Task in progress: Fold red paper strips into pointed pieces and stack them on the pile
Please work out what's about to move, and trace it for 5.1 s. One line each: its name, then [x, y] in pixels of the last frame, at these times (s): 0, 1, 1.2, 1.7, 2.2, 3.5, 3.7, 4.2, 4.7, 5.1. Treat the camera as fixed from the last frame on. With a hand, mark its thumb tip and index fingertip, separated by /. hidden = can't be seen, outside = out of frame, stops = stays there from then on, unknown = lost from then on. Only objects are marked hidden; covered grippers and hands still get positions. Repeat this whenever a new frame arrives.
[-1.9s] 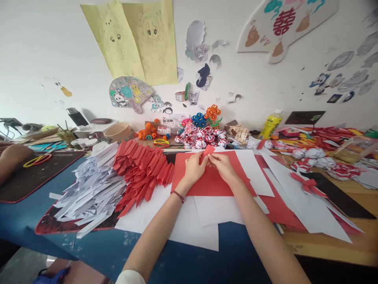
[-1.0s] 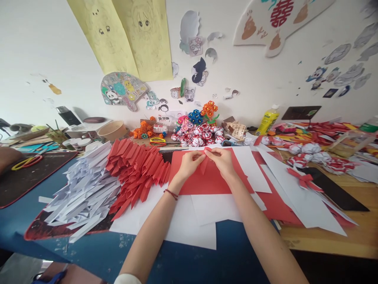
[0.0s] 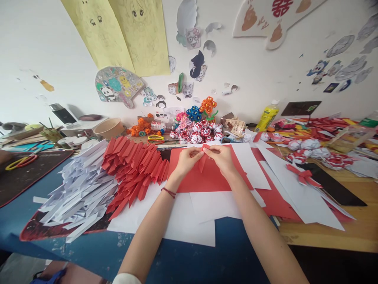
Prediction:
red paper strip: [204, 158] [203, 158] [205, 158] [211, 151] [209, 151] [195, 153] [192, 144] [206, 152] [206, 150] [207, 149]
left hand: [205, 152]/[205, 153] [205, 151]/[202, 159] [208, 153]/[202, 160] [208, 155]/[203, 162] [204, 153]/[202, 162] [188, 151]/[190, 155] [183, 146]/[185, 150] [203, 155]/[200, 161] [208, 159]/[208, 159] [206, 156]/[211, 159]
right hand: [205, 148]/[206, 153] [205, 149]/[211, 156] [206, 148]/[213, 156] [214, 143]/[219, 151] [212, 145]/[216, 151] [211, 159]/[211, 162] [213, 155]/[212, 156] [205, 149]/[207, 155] [204, 151]/[202, 152] [205, 149]/[204, 152]

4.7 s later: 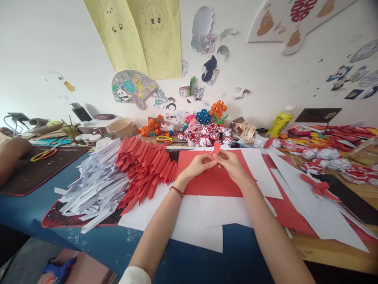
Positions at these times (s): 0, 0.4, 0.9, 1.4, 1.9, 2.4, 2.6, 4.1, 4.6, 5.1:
red paper strip: [216, 154] [218, 153] [216, 153] [211, 162] [210, 162] [214, 161] [214, 161] [214, 162] [215, 165] [215, 166]
left hand: [219, 163]/[218, 163] [217, 160]/[221, 163] [213, 155]/[217, 165] [208, 151]/[208, 153] [206, 152]/[208, 151] [209, 150]/[209, 151] [210, 151]/[209, 152] [211, 151]/[209, 154] [210, 151]/[209, 155] [209, 153]/[207, 161]
right hand: [214, 155]/[212, 155] [216, 153]/[214, 156] [216, 154]/[214, 159] [210, 158]/[210, 159] [207, 159]/[211, 163] [212, 156]/[224, 163] [211, 157]/[219, 164] [212, 155]/[226, 163] [211, 158]/[222, 166] [211, 158]/[226, 164]

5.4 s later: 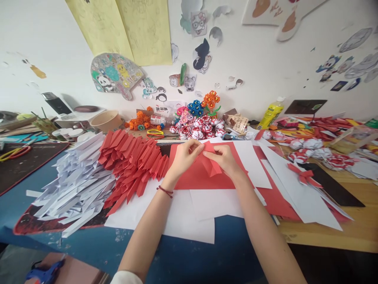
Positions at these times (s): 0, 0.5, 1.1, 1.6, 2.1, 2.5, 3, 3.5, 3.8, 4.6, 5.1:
red paper strip: [210, 159] [204, 142] [209, 137] [206, 138] [208, 139] [211, 140] [209, 139] [208, 137] [205, 134] [212, 142] [214, 143]
left hand: [204, 145]/[202, 152] [196, 139]/[193, 140] [209, 149]/[205, 155] [203, 145]/[200, 153] [203, 146]/[201, 155] [199, 149]/[206, 150] [203, 149]/[203, 150] [203, 147]/[201, 149] [202, 144]/[200, 146] [207, 152]/[203, 146] [208, 152]/[205, 155]
right hand: [204, 152]/[215, 159] [209, 152]/[202, 145] [211, 143]/[209, 148] [208, 146]/[209, 153] [209, 148]/[212, 156] [213, 145]/[215, 152] [210, 149]/[208, 153] [209, 147]/[207, 151] [205, 145]/[204, 149] [209, 153]/[209, 155] [210, 153]/[210, 157]

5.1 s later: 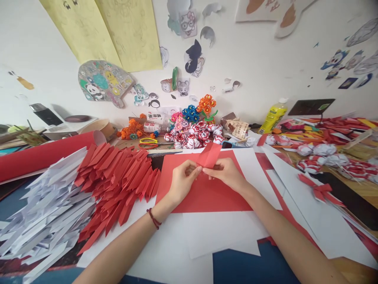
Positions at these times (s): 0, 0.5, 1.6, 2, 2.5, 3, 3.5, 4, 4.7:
red paper strip: [209, 156] [207, 157] [202, 154] [205, 154] [202, 156] [202, 156] [195, 172] [195, 176] [194, 176]
left hand: [202, 168]/[199, 171] [201, 167]/[198, 171] [194, 164]/[191, 174] [197, 168]/[194, 175] [192, 163]/[191, 171] [196, 166]/[193, 173] [186, 161]/[186, 167] [187, 166]/[190, 165] [191, 161]/[192, 165]
right hand: [204, 170]/[205, 173] [202, 169]/[204, 172] [195, 167]/[200, 172] [199, 165]/[202, 170] [196, 169]/[199, 172] [197, 163]/[201, 169] [190, 169]/[199, 178] [190, 170]/[207, 179] [191, 172]/[202, 182]

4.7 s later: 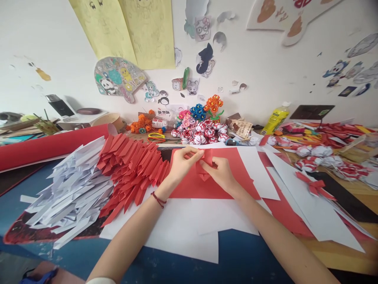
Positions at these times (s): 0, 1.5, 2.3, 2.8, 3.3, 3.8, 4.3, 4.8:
red paper strip: [204, 165] [206, 165] [207, 165] [207, 165] [204, 165] [206, 170] [207, 168] [205, 153]
left hand: [203, 151]/[202, 156] [205, 155]/[201, 157] [204, 154]/[201, 157] [202, 152]/[201, 155] [199, 151]/[198, 155] [201, 154]/[198, 159] [202, 156]/[192, 167] [195, 150]/[194, 154]
right hand: [201, 162]/[211, 171] [202, 161]/[206, 167] [204, 159]/[210, 168] [204, 159]/[215, 168] [199, 164]/[201, 165] [202, 160]/[219, 167] [203, 160]/[219, 167] [204, 160]/[206, 160]

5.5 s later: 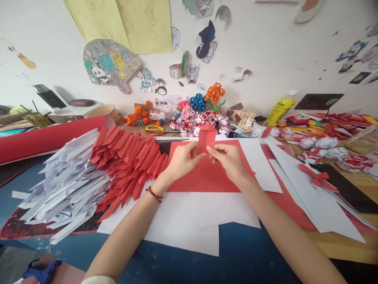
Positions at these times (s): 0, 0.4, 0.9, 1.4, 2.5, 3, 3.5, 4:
red paper strip: [206, 139] [206, 141] [205, 137] [207, 138] [207, 138] [207, 139] [210, 139] [203, 148]
left hand: [206, 154]/[202, 152] [200, 155]/[203, 157] [201, 148]/[201, 150] [202, 149]/[201, 151] [203, 148]/[199, 155] [204, 149]/[198, 157] [204, 149]/[200, 156] [194, 151]/[192, 157]
right hand: [210, 147]/[213, 158] [210, 148]/[216, 158] [209, 148]/[209, 157] [208, 150]/[206, 155] [206, 150]/[205, 153] [207, 150]/[206, 152] [208, 149]/[206, 153] [216, 142]/[214, 143]

